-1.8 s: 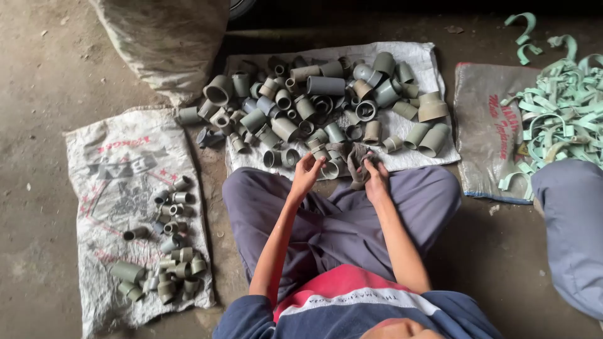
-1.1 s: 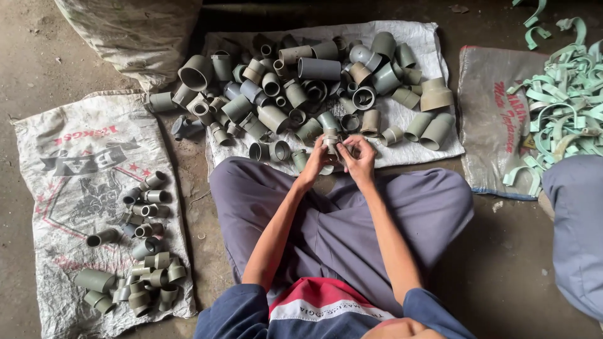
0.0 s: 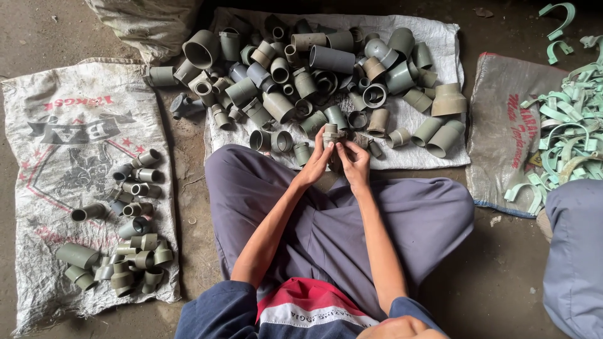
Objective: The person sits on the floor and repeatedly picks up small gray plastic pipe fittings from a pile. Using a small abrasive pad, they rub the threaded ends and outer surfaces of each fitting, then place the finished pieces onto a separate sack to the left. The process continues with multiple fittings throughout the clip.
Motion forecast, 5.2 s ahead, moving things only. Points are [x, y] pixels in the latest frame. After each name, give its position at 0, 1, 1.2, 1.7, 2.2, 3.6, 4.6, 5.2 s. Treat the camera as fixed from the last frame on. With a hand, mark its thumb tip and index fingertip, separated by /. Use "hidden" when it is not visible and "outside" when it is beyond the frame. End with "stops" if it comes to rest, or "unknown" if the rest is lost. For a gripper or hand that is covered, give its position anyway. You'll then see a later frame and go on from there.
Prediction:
small gray threaded pipe fitting: [331, 136] [336, 138] [338, 143] [337, 140] [342, 142] [334, 143] stops
gray-brown abrasive pad: [342, 155] [347, 157] [349, 157] [349, 153] [353, 152] [345, 142] [353, 150] [348, 146]
left hand: [332, 141]/[326, 122] [333, 143]/[332, 129] [341, 152]/[331, 129] [338, 149]/[332, 124] [340, 149]/[338, 127] [341, 147]/[338, 140] [336, 135]/[342, 148] [338, 145]/[339, 140]
right hand: [333, 142]/[333, 143] [341, 139]/[345, 138] [342, 145]/[345, 145] [348, 133]/[350, 133] [356, 130]/[357, 131] [346, 133]/[358, 128] [348, 137]/[351, 145] [348, 136]/[349, 144]

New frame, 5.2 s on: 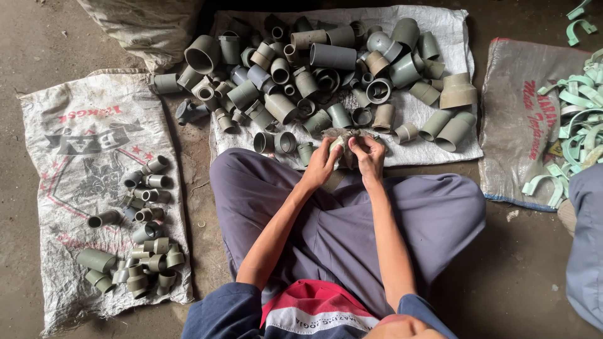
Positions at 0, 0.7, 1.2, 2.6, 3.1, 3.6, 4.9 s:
small gray threaded pipe fitting: [336, 147] [342, 145] [330, 133] [324, 129] [330, 136] [325, 135] [288, 105]
gray-brown abrasive pad: [349, 147] [343, 152] [350, 148] [344, 149] [345, 152] [346, 149] [332, 140]
left hand: [339, 147]/[339, 141] [335, 142]/[342, 157] [323, 136]/[335, 136] [321, 133]/[330, 132] [337, 142]/[327, 135] [331, 140]/[326, 133] [310, 118]/[309, 121]
right hand: [348, 136]/[350, 145] [352, 142]/[352, 142] [359, 132]/[361, 130] [352, 131]/[352, 126] [342, 139]/[350, 134] [349, 136]/[353, 130] [336, 141]/[338, 128]

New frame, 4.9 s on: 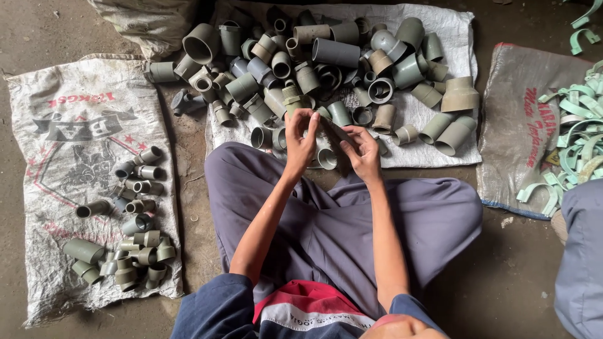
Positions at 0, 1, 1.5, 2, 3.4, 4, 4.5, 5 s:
small gray threaded pipe fitting: [293, 101] [327, 132] [328, 131] [329, 128] [321, 131] stops
left hand: [315, 115]/[313, 118] [320, 120]/[329, 111] [322, 124]/[334, 119] [324, 124]/[339, 120] [329, 125]/[326, 127] [328, 126]/[324, 121] [332, 129]/[329, 124] [333, 131]/[318, 115]
right hand: [340, 140]/[342, 126] [338, 136]/[338, 126] [325, 141]/[335, 129] [338, 138]/[338, 133] [336, 139]/[339, 136] [331, 145]/[335, 139] [337, 139]/[348, 138] [335, 142]/[348, 137]

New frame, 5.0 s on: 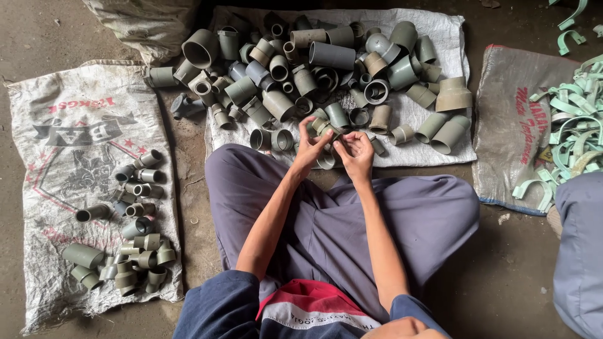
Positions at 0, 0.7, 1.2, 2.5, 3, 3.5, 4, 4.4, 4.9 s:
small gray threaded pipe fitting: [322, 128] [328, 133] [345, 137] [344, 143] [342, 142] [338, 138] stops
gray-brown abrasive pad: [340, 147] [340, 152] [362, 157] [361, 159] [364, 156] [356, 158] [360, 160] [353, 158] [350, 155]
left hand: [332, 132]/[316, 117] [310, 118]/[324, 126] [337, 144]/[340, 137] [332, 146]/[337, 146] [329, 131]/[336, 142] [333, 135]/[332, 138] [339, 140]/[338, 141] [337, 139]/[335, 137] [337, 137]/[335, 136]
right hand: [334, 142]/[347, 137] [341, 140]/[344, 135] [364, 136]/[366, 132] [352, 146]/[362, 128] [350, 144]/[364, 133] [353, 140]/[360, 129] [352, 144]/[357, 138] stops

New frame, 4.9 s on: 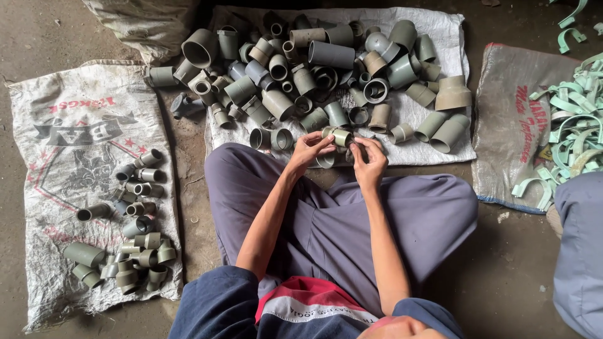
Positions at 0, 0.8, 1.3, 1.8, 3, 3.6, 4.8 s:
small gray threaded pipe fitting: [336, 137] [338, 143] [348, 150] [345, 150] [347, 125] [307, 113] [315, 111]
gray-brown abrasive pad: [347, 153] [340, 142] [340, 142] [340, 142] [340, 142] [323, 137] [340, 132]
left hand: [336, 136]/[334, 135] [337, 142]/[334, 141] [333, 148]/[334, 154] [328, 150]/[333, 154] [326, 121]/[331, 125] [306, 108]/[300, 107] [338, 123]/[336, 116]
right hand: [352, 143]/[355, 138] [348, 146]/[361, 143] [348, 156]/[352, 138] [347, 156]/[353, 136] [346, 133]/[357, 113] [336, 140]/[340, 132] [341, 127]/[344, 128]

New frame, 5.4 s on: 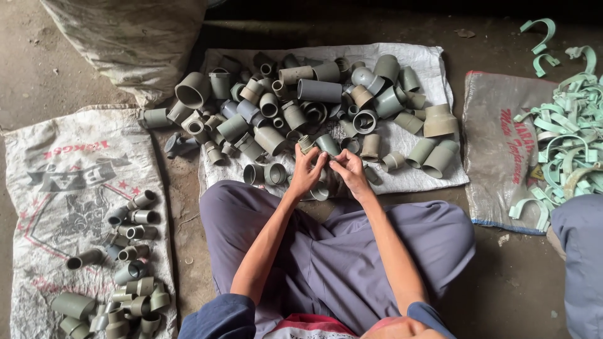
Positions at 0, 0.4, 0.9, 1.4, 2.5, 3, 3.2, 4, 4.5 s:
small gray threaded pipe fitting: [307, 146] [299, 144] [299, 143] [302, 164] [316, 170] [308, 171] [295, 175] [317, 165] [324, 170]
gray-brown abrasive pad: [333, 171] [335, 164] [330, 172] [318, 200] [324, 201] [321, 201] [335, 201] [311, 207] [327, 194]
left hand: [325, 154]/[319, 161] [321, 148]/[317, 154] [307, 144]/[287, 131] [299, 156]/[292, 151] [307, 165]/[308, 165] [299, 166]/[295, 163] [286, 172]/[290, 169] [310, 166]/[311, 149] [321, 172]/[322, 163]
right hand: [330, 161]/[334, 160] [323, 160]/[326, 153] [341, 151]/[341, 149] [319, 174]/[318, 173] [324, 180]/[333, 174] [328, 185]/[333, 175] [347, 173]/[352, 165] [325, 163]/[326, 162] [332, 173]/[333, 163]

